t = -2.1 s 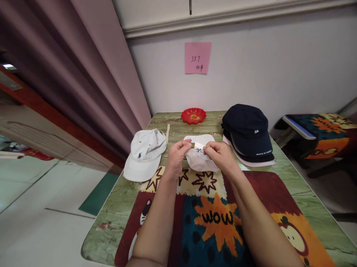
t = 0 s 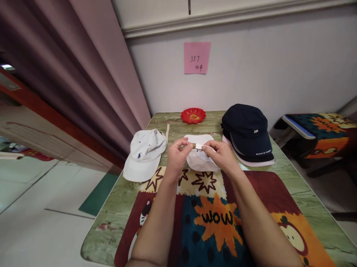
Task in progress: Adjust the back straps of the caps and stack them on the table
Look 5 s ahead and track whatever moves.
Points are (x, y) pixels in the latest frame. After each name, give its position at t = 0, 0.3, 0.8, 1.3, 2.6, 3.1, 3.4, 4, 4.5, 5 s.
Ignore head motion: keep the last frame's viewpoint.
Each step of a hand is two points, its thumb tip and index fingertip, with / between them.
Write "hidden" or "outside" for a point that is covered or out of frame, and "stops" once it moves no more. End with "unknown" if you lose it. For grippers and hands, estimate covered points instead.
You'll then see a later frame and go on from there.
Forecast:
left hand: (194, 145)/(191, 148) (195, 146)/(192, 147) (198, 147)/(195, 147) (193, 146)/(192, 146) (199, 149)/(197, 148) (192, 145)/(191, 145) (194, 146)/(193, 143) (190, 145)/(189, 140) (199, 154)/(198, 154) (199, 155)/(197, 155)
right hand: (203, 148)/(203, 153) (201, 148)/(202, 154) (200, 149)/(200, 155) (206, 149)/(205, 151) (206, 151)/(206, 155) (211, 143)/(206, 152) (211, 151)/(209, 155) (207, 153)/(208, 156) (201, 152)/(203, 157) (199, 153)/(201, 158)

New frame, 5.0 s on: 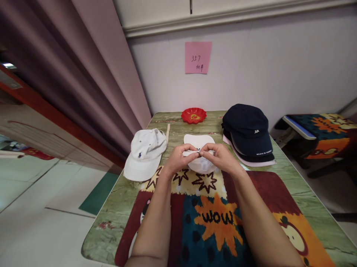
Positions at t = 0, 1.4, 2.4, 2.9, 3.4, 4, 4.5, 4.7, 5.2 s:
white cap with CK logo: (201, 156) (201, 157) (206, 152) (202, 161) (203, 160) (212, 138) (209, 103) (261, 92) (253, 122)
left hand: (200, 154)/(198, 154) (197, 152)/(197, 155) (182, 147)/(182, 141) (175, 139)/(194, 137) unknown
right hand: (200, 153)/(202, 157) (199, 152)/(200, 156) (224, 149)/(219, 143) (231, 133)/(215, 132) (224, 137)/(209, 134) (237, 126)/(216, 128) (233, 130)/(233, 124) (263, 129)/(266, 126) (267, 140)/(270, 140)

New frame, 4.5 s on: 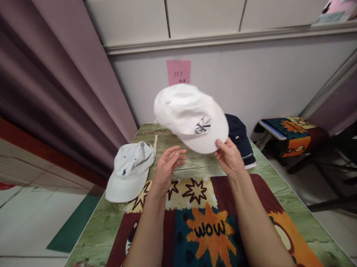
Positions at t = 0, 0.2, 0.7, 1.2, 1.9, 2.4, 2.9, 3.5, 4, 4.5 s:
white cap with CK logo: (191, 117) (235, 105) (234, 130) (232, 133) (229, 135) stops
white cap with navy polo logo: (131, 171) (131, 171) (131, 171) (131, 171) (131, 171) (132, 170) (131, 169) (175, 158) (200, 167) (195, 175)
left hand: (180, 152)/(180, 149) (181, 153)/(181, 153) (180, 153)/(180, 154) (180, 153)/(180, 154) (148, 155)/(141, 151) (130, 163)/(125, 162) (118, 166)/(119, 166) (152, 151)/(152, 153) (169, 147)/(179, 153) (161, 154)/(179, 147)
right hand: (216, 140)/(216, 134) (242, 137)/(245, 133) (248, 145)/(251, 145) (249, 147)/(257, 147) (236, 144)/(248, 137) (234, 142)/(238, 137) (229, 141)/(229, 139) (196, 149)/(190, 149) (224, 141)/(202, 136) (221, 140)/(202, 140)

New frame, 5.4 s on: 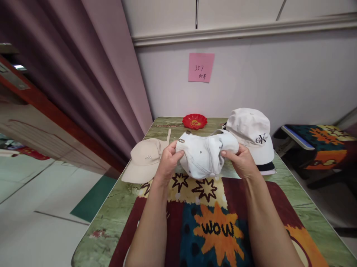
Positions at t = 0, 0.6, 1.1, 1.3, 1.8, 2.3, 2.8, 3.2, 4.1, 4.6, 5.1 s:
white cap with navy polo logo: (204, 154) (205, 162) (203, 164) (201, 167) (203, 169) stops
left hand: (188, 151)/(188, 144) (194, 153)/(194, 147) (193, 150)/(192, 147) (192, 151)/(194, 147) (199, 156)/(196, 154) (197, 155)/(197, 151) (199, 153)/(199, 149) (200, 155)/(198, 149) (198, 154)/(199, 150) (197, 156)/(200, 152) (197, 158)/(200, 155)
right hand: (220, 153)/(222, 145) (220, 154)/(215, 151) (227, 143)/(226, 143) (224, 146)/(224, 145) (213, 150)/(213, 150) (218, 145)/(217, 149) (212, 147)/(215, 157) (209, 149)/(211, 159) (208, 150)/(210, 159) (206, 153)/(209, 160) (205, 153)/(206, 158)

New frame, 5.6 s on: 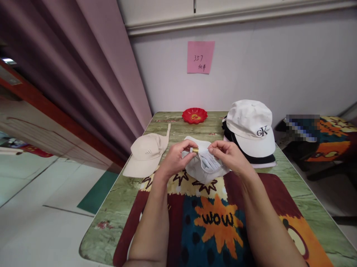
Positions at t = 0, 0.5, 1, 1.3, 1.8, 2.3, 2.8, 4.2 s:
left hand: (195, 154)/(198, 150) (199, 156)/(202, 152) (201, 152)/(202, 155) (197, 151)/(196, 157) (195, 153)/(193, 159) (199, 163)/(196, 156) (201, 161)/(197, 154) (194, 155)/(193, 160)
right hand: (208, 149)/(210, 154) (205, 151)/(206, 155) (205, 151)/(206, 155) (209, 150)/(209, 155) (203, 158)/(207, 161) (204, 158)/(208, 161) (205, 157)/(209, 161) (214, 151)/(210, 155)

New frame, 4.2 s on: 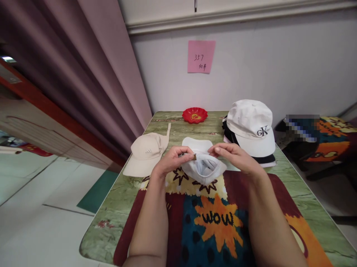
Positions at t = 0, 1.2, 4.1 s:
white cap with navy polo logo: (202, 162) (204, 153) (253, 124)
left hand: (195, 154)/(194, 159) (174, 134)/(179, 131) (191, 147)/(189, 146)

